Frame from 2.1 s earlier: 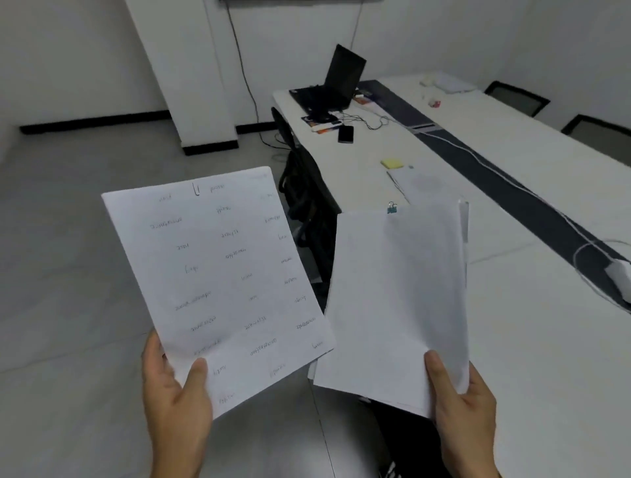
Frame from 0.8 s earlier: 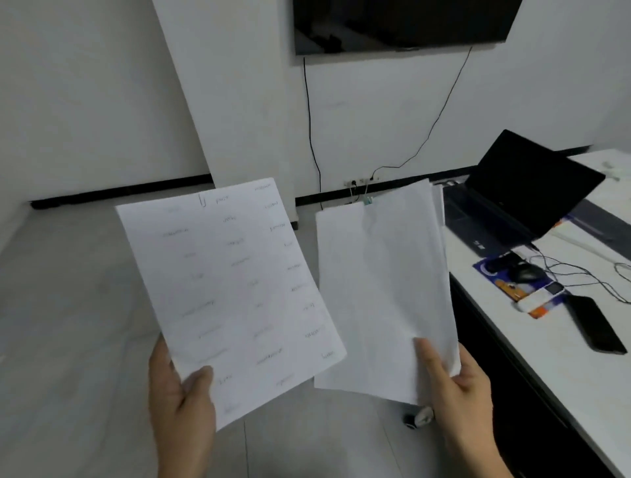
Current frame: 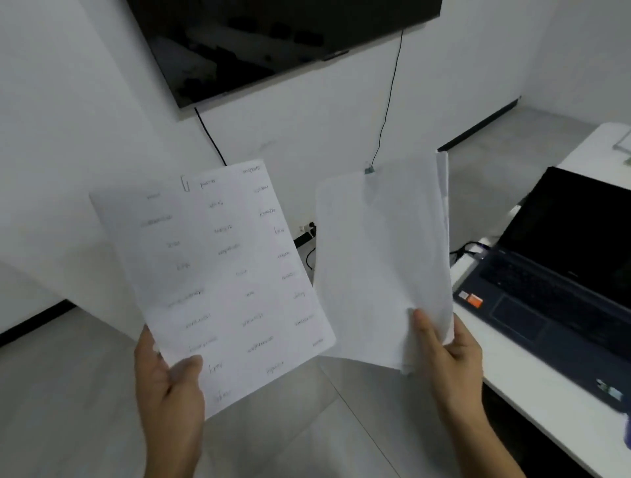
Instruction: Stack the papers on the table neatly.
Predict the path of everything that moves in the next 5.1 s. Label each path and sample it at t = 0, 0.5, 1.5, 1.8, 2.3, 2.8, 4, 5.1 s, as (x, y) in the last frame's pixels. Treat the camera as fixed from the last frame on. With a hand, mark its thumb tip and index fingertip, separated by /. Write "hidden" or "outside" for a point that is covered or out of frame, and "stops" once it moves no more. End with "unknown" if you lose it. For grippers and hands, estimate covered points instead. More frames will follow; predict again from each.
handwritten sheets with paper clip: (215, 281) (307, 144) (446, 68) (510, 44) (596, 56) outside outside outside
blank paper stack with binder clip: (383, 264) (401, 152) (491, 90) (547, 62) (620, 83) outside hidden hidden
left hand: (196, 361)/(163, 309) (281, 172)/(279, 141) (424, 81)/(429, 59) (482, 56)/(495, 33) (563, 62)/(587, 41) outside outside outside
right hand: (419, 313)/(414, 312) (401, 180)/(402, 179) (486, 102)/(486, 104) (529, 75)/(529, 75) (597, 91)/(598, 92) outside outside outside

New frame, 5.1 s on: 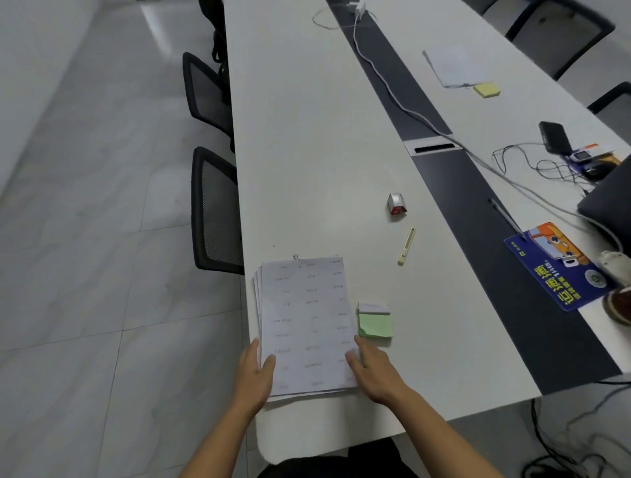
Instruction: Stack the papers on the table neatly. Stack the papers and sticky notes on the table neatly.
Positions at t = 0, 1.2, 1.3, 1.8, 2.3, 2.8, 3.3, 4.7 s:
left hand: (271, 353)/(260, 337) outside outside outside outside outside outside outside
right hand: (348, 349)/(354, 333) outside outside outside outside outside outside outside

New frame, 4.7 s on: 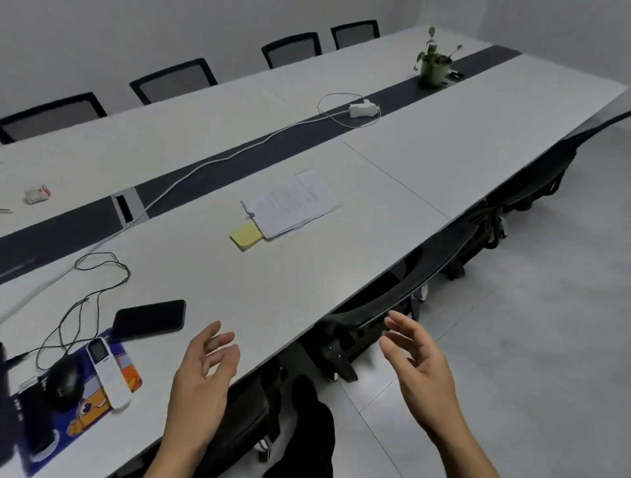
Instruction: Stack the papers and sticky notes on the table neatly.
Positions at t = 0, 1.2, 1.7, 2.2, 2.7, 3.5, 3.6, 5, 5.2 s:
printed paper stack with binder clip: (291, 202) (311, 194) (307, 203) (292, 217) (304, 170) (212, 357) (125, 468) hidden hidden
yellow sticky note pad: (246, 235) (251, 217) (251, 228) (257, 240) (225, 216) outside outside hidden hidden
left hand: (234, 347)/(224, 322) (254, 234)/(246, 224) (259, 237)/(237, 238) (256, 255)/(249, 253) (218, 238)/(209, 233) outside outside unknown
right hand: (382, 342)/(386, 316) (307, 233)/(315, 228) (324, 221)/(353, 205) (320, 231)/(324, 232) (344, 193)/(340, 188) (283, 336)/(272, 332) (223, 409)/(211, 408) unknown

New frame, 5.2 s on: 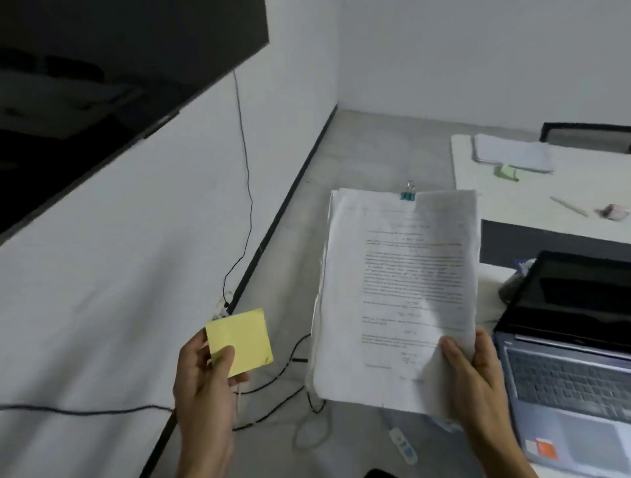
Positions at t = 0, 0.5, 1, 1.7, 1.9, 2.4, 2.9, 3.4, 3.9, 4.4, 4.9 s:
printed paper stack with binder clip: (396, 299) (412, 191) (404, 138) (495, 106) (515, 114) (511, 147) (526, 104) (509, 155) (509, 156) (512, 154) (514, 151)
yellow sticky note pad: (240, 342) (308, 177) (335, 126) (430, 85) (458, 73) (505, 79) (523, 113) (521, 167) (514, 176) (519, 167) (518, 168)
left hand: (226, 351)/(217, 327) (300, 176)/(300, 157) (330, 123)/(329, 112) (427, 84)/(431, 75) (454, 71)/(461, 63) (504, 76)/(511, 73) (529, 106)/(535, 106) (498, 137)/(506, 137) (503, 140)/(507, 143) (507, 138)/(515, 141) (506, 137)/(520, 142)
right hand: (441, 342)/(442, 330) (435, 215)/(439, 205) (416, 149)/(419, 142) (492, 114)/(497, 113) (511, 124)/(516, 121) (499, 149)/(504, 162) (521, 110)/(521, 113) (512, 163)/(511, 159) (514, 168)/(504, 178) (521, 154)/(528, 167) (504, 155)/(506, 163)

